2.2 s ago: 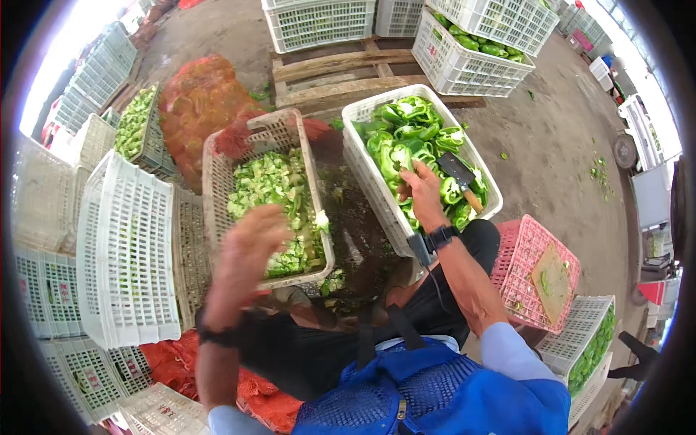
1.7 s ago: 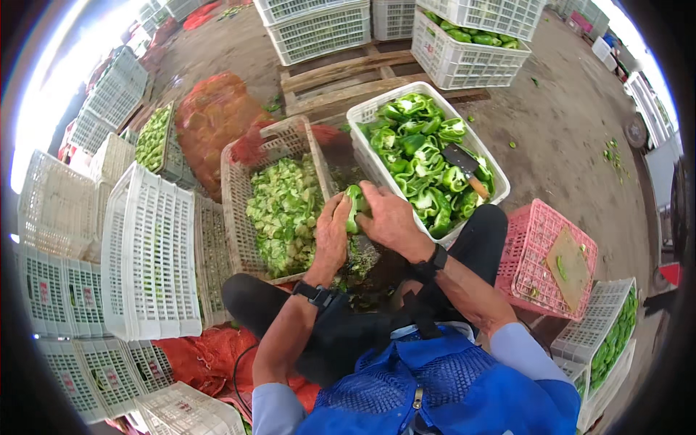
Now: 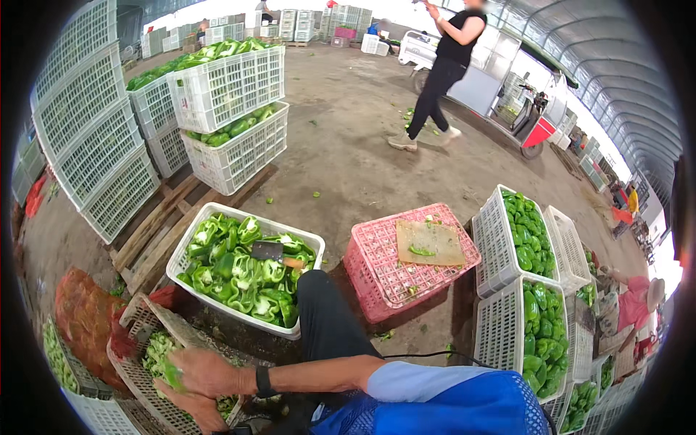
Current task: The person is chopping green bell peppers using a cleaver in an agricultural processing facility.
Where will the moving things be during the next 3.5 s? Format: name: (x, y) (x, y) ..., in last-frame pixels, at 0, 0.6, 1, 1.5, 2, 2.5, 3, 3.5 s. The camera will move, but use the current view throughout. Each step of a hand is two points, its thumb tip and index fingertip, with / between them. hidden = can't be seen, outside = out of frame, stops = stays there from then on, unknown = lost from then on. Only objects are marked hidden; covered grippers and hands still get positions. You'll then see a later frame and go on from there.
cleaver with wooden handle: (274, 253) (274, 253) (270, 251) (269, 250) (272, 251) (398, 233) (386, 250) (386, 250)
green pepper half: (172, 375) (182, 384) (204, 381) (223, 378) (225, 377) (217, 377) (227, 377) (231, 378)
left hand: (173, 380)/(167, 367) (158, 372)/(163, 366) (187, 356)/(188, 357) (205, 354)/(209, 357) (213, 353)/(214, 352) (204, 351)/(204, 350) (215, 353)/(216, 352) (217, 347)/(219, 342)
right hand: (182, 375)/(169, 352) (235, 325)/(237, 322) (269, 278)/(279, 270) (273, 265)/(273, 260) (282, 265)/(288, 261) (394, 239)/(401, 238) (273, 279)/(271, 273) (257, 292)/(246, 280)

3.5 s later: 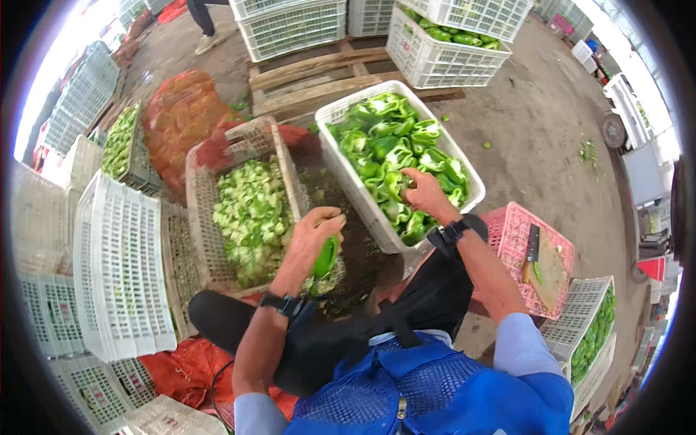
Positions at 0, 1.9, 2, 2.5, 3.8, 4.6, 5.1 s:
green pepper half: (324, 257) hidden hidden hidden hidden (77, 300) hidden
green pepper half: (398, 184) (317, 219) (317, 219) (286, 214) (277, 214) (61, 268) hidden
left hand: (340, 220)/(340, 214) (317, 236)/(307, 205) (317, 236)/(308, 204) (284, 229)/(271, 203) (274, 230)/(256, 201) (59, 275)/(49, 275) (303, 229)/(300, 206)
right hand: (406, 192)/(402, 174) (330, 221)/(325, 209) (330, 220)/(323, 206) (307, 217)/(298, 200) (296, 242)/(303, 239) (405, 170)/(403, 168) (408, 224)/(414, 218)

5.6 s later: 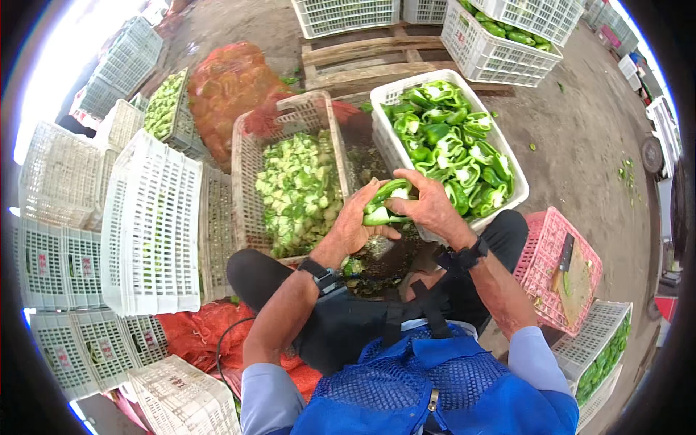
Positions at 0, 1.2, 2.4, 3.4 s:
green pepper half: (386, 202) (341, 194) (364, 239) (365, 260)
green pepper half: hidden hidden (445, 188) (367, 213)
left hand: (372, 181)/(393, 184) (321, 187)/(326, 177) (361, 222)/(361, 215) (366, 227)/(365, 228)
right hand: (392, 203)/(395, 176) (373, 180)/(365, 182) (452, 190)/(456, 184) (386, 228)/(382, 209)

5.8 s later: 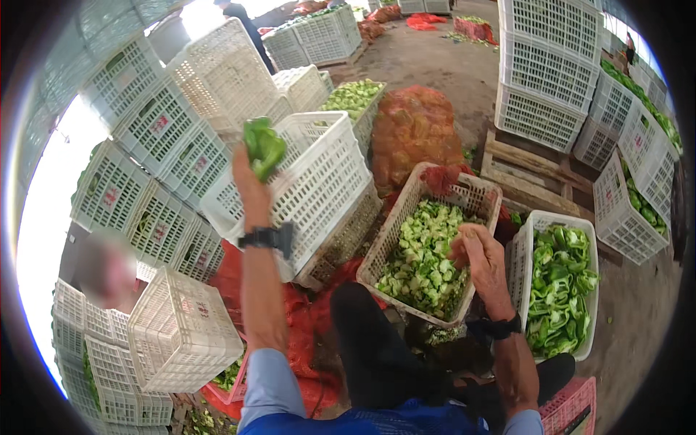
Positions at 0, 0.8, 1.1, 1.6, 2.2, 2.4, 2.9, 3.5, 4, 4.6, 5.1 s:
white plastic crate: (296, 187) (291, 198) (307, 200) (306, 199) (310, 198) (314, 203) (313, 192) (307, 195) stops
dirty beige crate of pepper scraps: (431, 245) (425, 244) (428, 243) (427, 246) (415, 239) (417, 240) (420, 235) stops
green pepper half: hidden hidden hidden hidden hidden hidden hidden hidden (546, 292) (478, 260) (411, 227)
left hand: (240, 151)/(247, 147) (300, 227)/(293, 219) (318, 234)/(312, 223) (309, 226)/(308, 212) (308, 230)/(311, 215) (310, 242)/(315, 224) (314, 221)/(306, 203) (298, 221)/(294, 199) (454, 280)/(459, 256) (469, 245)/(478, 245) (402, 234)/(409, 217)
right hand: (464, 233)/(454, 230) (474, 279)/(468, 285) (474, 286)/(467, 292) (459, 282)/(465, 276) (442, 279)/(447, 278) (444, 279)/(448, 276) (475, 279)/(477, 285) (571, 293)/(571, 291) (544, 299)/(549, 294) (490, 263)/(505, 249) (433, 241)/(437, 233)

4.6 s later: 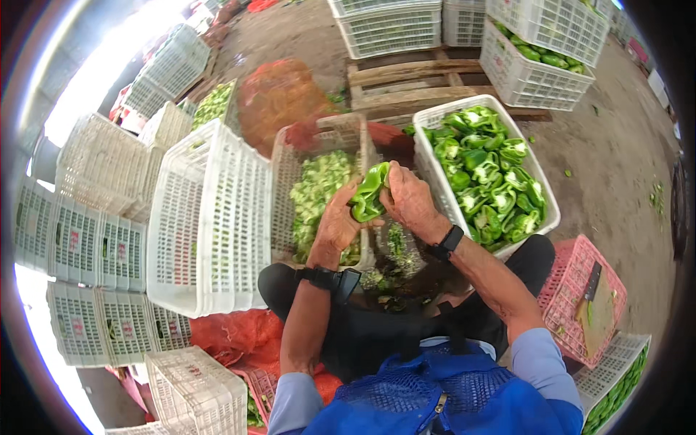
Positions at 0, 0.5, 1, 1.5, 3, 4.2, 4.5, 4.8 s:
green pepper half: (370, 192) (289, 198) (264, 192) (312, 204) hidden hidden hidden hidden
green pepper half: hidden hidden hidden hidden hidden (397, 240) (388, 246) (378, 239)
left hand: (348, 185)/(365, 178) (280, 210)/(283, 190) (240, 202)/(257, 182) (303, 209)/(310, 185) (152, 231)/(148, 219) (396, 223)/(396, 204) (386, 210)/(394, 210) (376, 215)/(378, 209)
right hand: (385, 190)/(392, 168) (318, 199)/(317, 190) (341, 214)/(338, 210) (312, 201)/(316, 188) (509, 187)/(508, 182) (395, 231)/(403, 207) (393, 229)/(397, 214) (393, 216)/(391, 215)

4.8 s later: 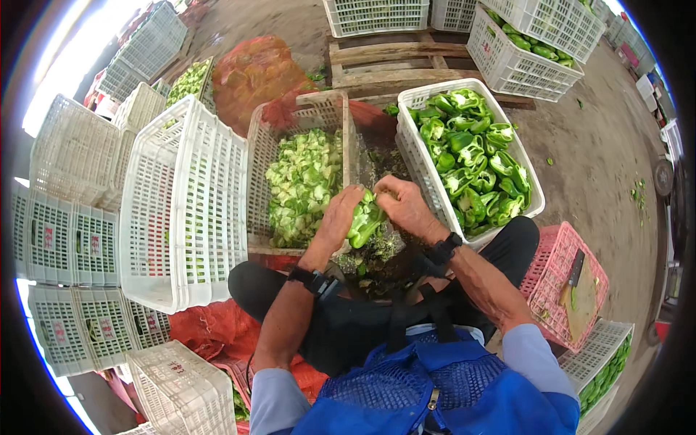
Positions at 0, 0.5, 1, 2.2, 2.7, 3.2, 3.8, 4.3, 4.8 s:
green pepper half: (364, 220) (327, 200) (358, 157) (316, 202) (323, 205) (372, 231) (377, 227) (366, 239) (369, 246)
green pepper half: hidden hidden hidden hidden hidden hidden (378, 172) (387, 186) (387, 195)
left hand: (362, 195)/(364, 188) (305, 180)/(322, 169) (288, 178)/(318, 168) (301, 181)/(302, 176) (313, 183)/(313, 178) (382, 203)/(380, 201) (388, 190)/(387, 184) (381, 220)/(385, 215) (387, 224)/(395, 220)
right hand: (380, 196)/(378, 195) (358, 165)/(350, 164) (364, 162)/(363, 142) (345, 218)/(345, 214) (460, 163)/(459, 161) (473, 181)/(474, 179) (404, 184)/(406, 160) (402, 202)/(384, 184) (400, 204)/(402, 193)

